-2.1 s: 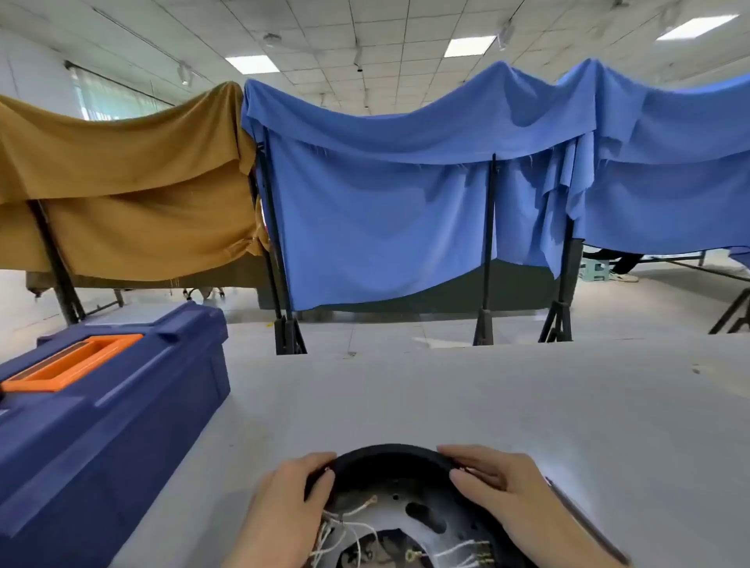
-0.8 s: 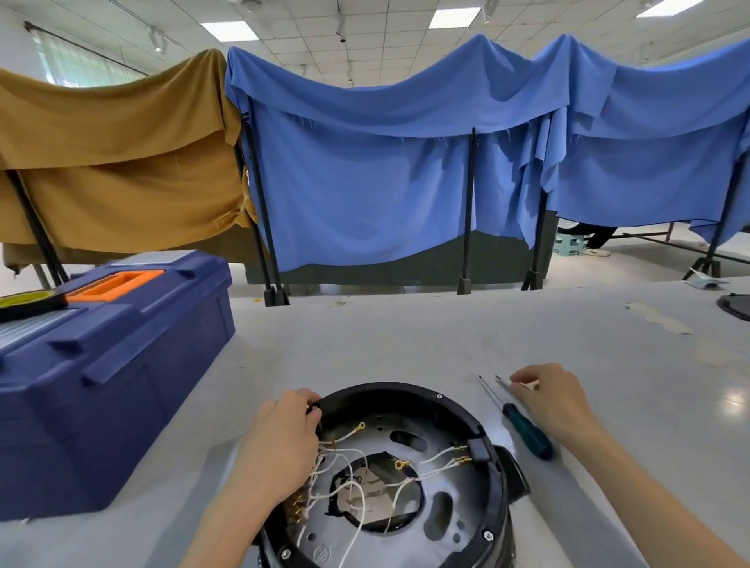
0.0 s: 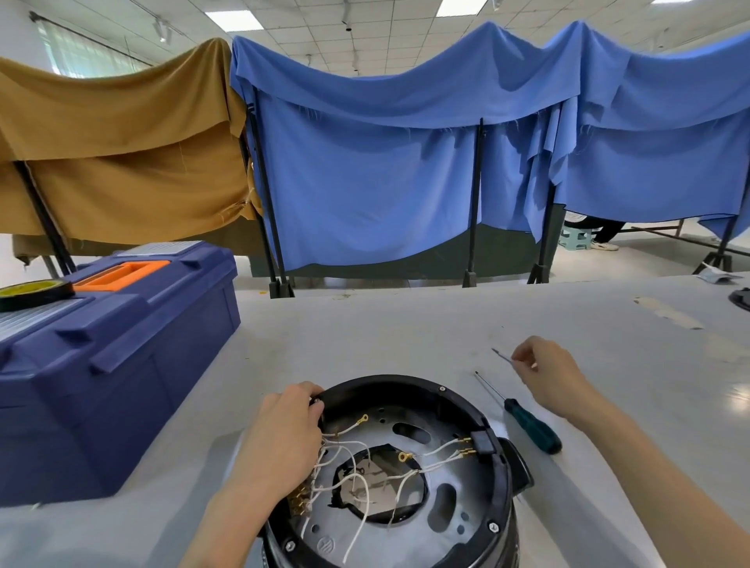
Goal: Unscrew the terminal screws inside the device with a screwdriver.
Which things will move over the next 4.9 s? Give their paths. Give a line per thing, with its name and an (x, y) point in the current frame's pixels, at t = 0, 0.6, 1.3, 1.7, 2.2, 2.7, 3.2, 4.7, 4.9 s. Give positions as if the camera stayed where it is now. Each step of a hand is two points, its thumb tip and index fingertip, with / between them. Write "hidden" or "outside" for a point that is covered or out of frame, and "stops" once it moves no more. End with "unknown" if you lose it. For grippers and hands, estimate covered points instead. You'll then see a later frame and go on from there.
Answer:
round black appliance base: (393, 478) (394, 478) (406, 476) (404, 471) (395, 480) (386, 492) (379, 492) stops
slim silver screwdriver: (516, 364) (431, 361) (444, 379) (488, 329) (473, 371) (454, 365) (433, 358) (433, 371) (433, 371)
left hand: (313, 390)/(324, 380) (320, 396)/(340, 387) (329, 390)/(306, 419) (350, 366)/(320, 390) (359, 377)/(376, 375) (373, 382)/(382, 367) (408, 401)/(396, 420) (404, 403)/(400, 413) (404, 405)/(400, 416)
right hand: (520, 360)/(516, 361) (424, 361)/(420, 367) (425, 358)/(436, 393) (459, 309)/(435, 330) (446, 391)/(447, 390) (431, 363)/(446, 383) (423, 320)/(414, 372) (426, 360)/(439, 381) (425, 362)/(436, 382)

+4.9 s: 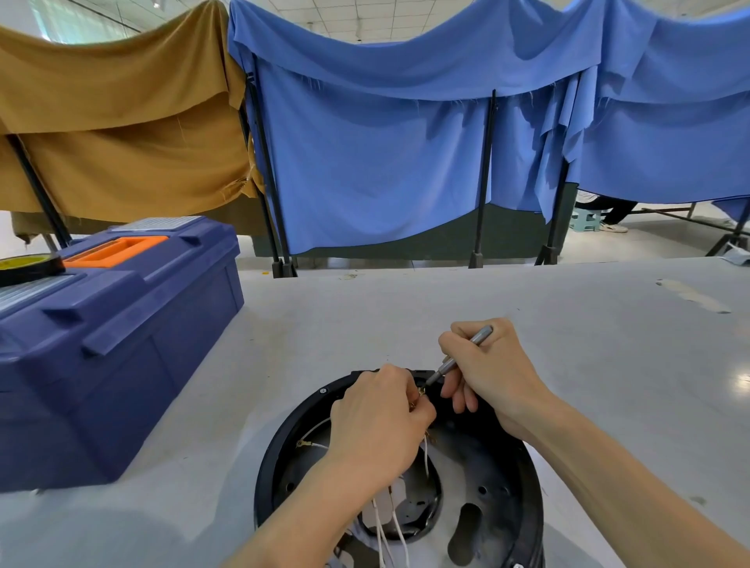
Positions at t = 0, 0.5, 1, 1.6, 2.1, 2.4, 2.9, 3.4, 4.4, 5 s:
slim silver screwdriver: (457, 356) (457, 357) (457, 357) (462, 356) (457, 360) (462, 353) (445, 352) (439, 358) (440, 356) (435, 366)
left hand: (422, 392)/(417, 403) (422, 396)/(420, 408) (424, 398)/(420, 405) (430, 404)/(420, 411) (426, 406)/(420, 410) (428, 363)/(409, 387) (409, 393)/(401, 404) (402, 394)/(404, 418) (405, 393)/(405, 416) (408, 405)/(405, 422)
right hand: (445, 346)/(458, 368) (446, 344)/(459, 367) (446, 345)/(459, 366) (451, 346)/(464, 369) (447, 346)/(459, 372) (450, 346)/(463, 367) (433, 339)/(440, 360) (425, 342)/(444, 368) (432, 346)/(444, 366) (423, 351)/(443, 373)

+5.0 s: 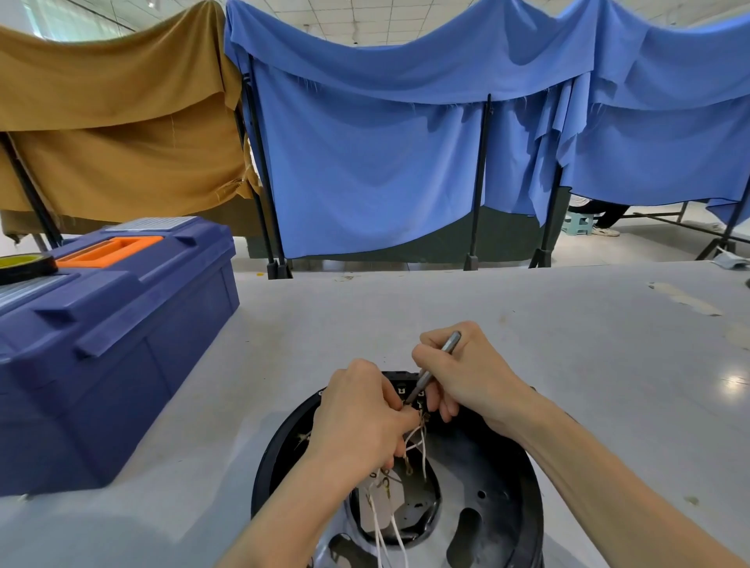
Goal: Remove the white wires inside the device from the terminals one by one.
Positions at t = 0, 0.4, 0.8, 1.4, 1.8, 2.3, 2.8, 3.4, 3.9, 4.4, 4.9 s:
round black appliance base: (397, 490) (397, 490) (397, 490) (397, 490) (397, 490) (397, 490) (405, 484) (429, 481) stops
slim silver screwdriver: (432, 368) (444, 357) (454, 346) (441, 344) (440, 346) (446, 348) (452, 337) (451, 339) (443, 353) (442, 355) (447, 352)
short white wires with brass terminals: hidden (410, 405) (408, 370) (347, 336) (316, 365) stops
left hand: (405, 407)/(402, 424) (401, 400)/(404, 416) (408, 366)/(403, 381) (338, 318)/(340, 328) (309, 348)/(309, 359) (367, 335)/(351, 344) (402, 398)/(383, 397) (419, 394)/(404, 406) (412, 397)/(405, 418) stops
right hand: (420, 353)/(440, 375) (434, 346)/(442, 368) (440, 308)/(435, 348) (419, 313)/(413, 356) (418, 315)/(412, 358) (427, 311)/(422, 361) (427, 308)/(426, 352) (435, 326)/(436, 352) (427, 339)/(439, 363) (426, 338)/(446, 365) (434, 342)/(447, 365)

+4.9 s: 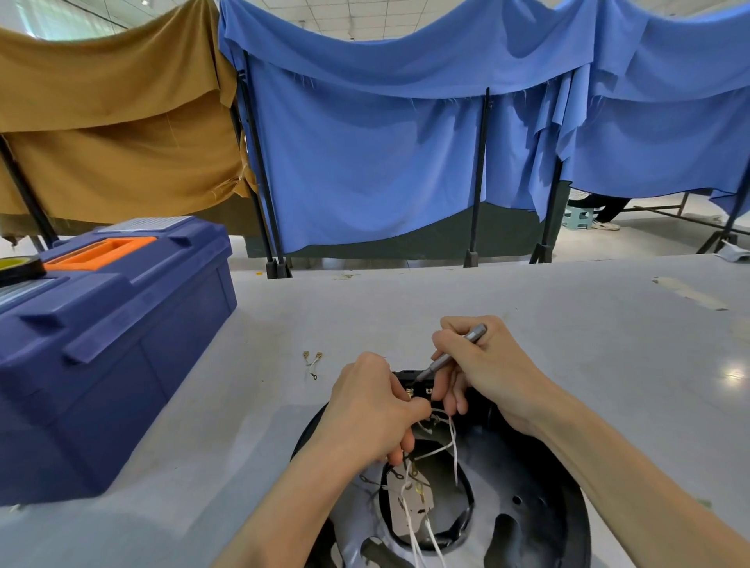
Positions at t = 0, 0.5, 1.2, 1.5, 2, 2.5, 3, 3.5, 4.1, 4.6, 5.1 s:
short white wire: hidden hidden hidden hidden hidden hidden hidden (412, 406) (414, 410) (288, 363) (290, 369)
left hand: (418, 399)/(411, 421) (419, 403)/(410, 420) (415, 398)/(411, 430) (414, 400)/(410, 435) (413, 403)/(411, 436) (413, 402)/(411, 436) (413, 400)/(414, 433) (415, 401)/(413, 432) (413, 397)/(409, 419) (285, 364)/(283, 387) (360, 321)/(343, 353)

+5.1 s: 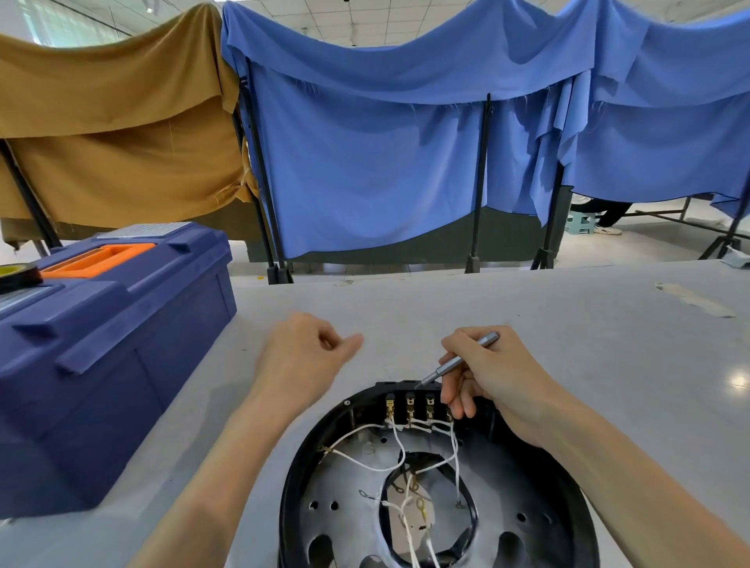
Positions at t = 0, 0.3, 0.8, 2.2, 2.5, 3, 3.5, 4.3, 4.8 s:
slim silver screwdriver: (458, 360) (463, 361) (432, 368) (437, 376) (438, 372) (434, 373) (436, 374) stops
long white wire: (382, 468) (386, 469) (402, 466) (407, 463) (407, 464) (406, 464) (406, 465) (405, 469) (405, 472)
left hand: (359, 330)/(342, 363) (407, 412)/(389, 430) (400, 410)/(383, 434) (403, 412)/(392, 439) (402, 412)/(393, 443) (407, 409)/(389, 441) (400, 410)/(388, 443) (398, 420)/(389, 443) (395, 417)/(387, 444)
right hand: (445, 344)/(446, 373) (450, 347)/(449, 373) (414, 350)/(425, 377) (421, 364)/(440, 386) (424, 357)/(444, 386) (420, 361)/(436, 381) (420, 361)/(439, 383) (416, 366)/(442, 385) (420, 366)/(444, 385)

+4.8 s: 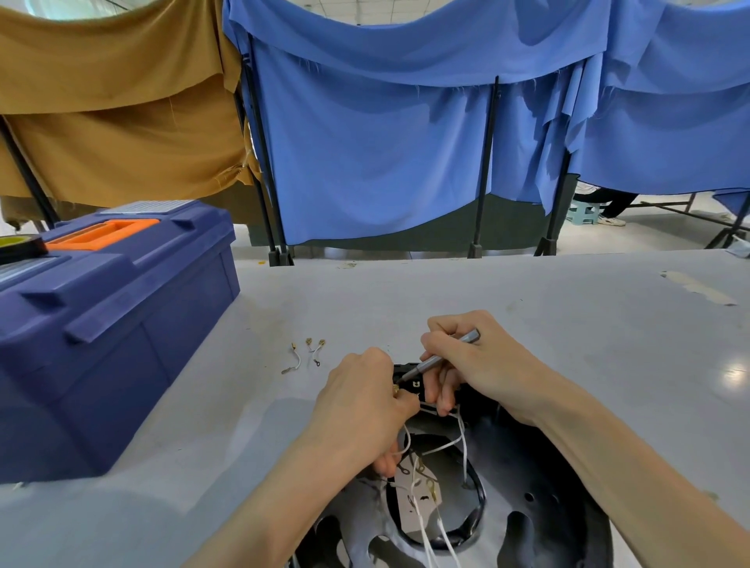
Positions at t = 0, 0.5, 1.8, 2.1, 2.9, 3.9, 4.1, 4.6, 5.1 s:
round black appliance base: (445, 485) (445, 485) (445, 485) (445, 485) (439, 461) (412, 458) stops
slim silver screwdriver: (439, 356) (445, 349) (445, 340) (446, 340) (456, 330) (486, 338) (482, 353) (475, 355) (476, 352)
long white wire: (408, 443) (401, 431) (268, 322) (275, 339) hidden (281, 364) stops
left hand: (398, 392)/(390, 418) (399, 392)/(394, 430) (269, 318)/(279, 331) (280, 342)/(279, 341) (386, 339)/(373, 341) (453, 390)/(441, 390) (454, 390)/(436, 392) (440, 383)/(432, 397) (443, 380)/(434, 399)
right hand: (424, 343)/(448, 361) (433, 333)/(449, 358) (433, 323)/(440, 351) (433, 324)/(441, 351) (440, 316)/(448, 341) (468, 320)/(481, 343) (465, 329)/(491, 359) (464, 328)/(498, 359) (464, 340)/(495, 358)

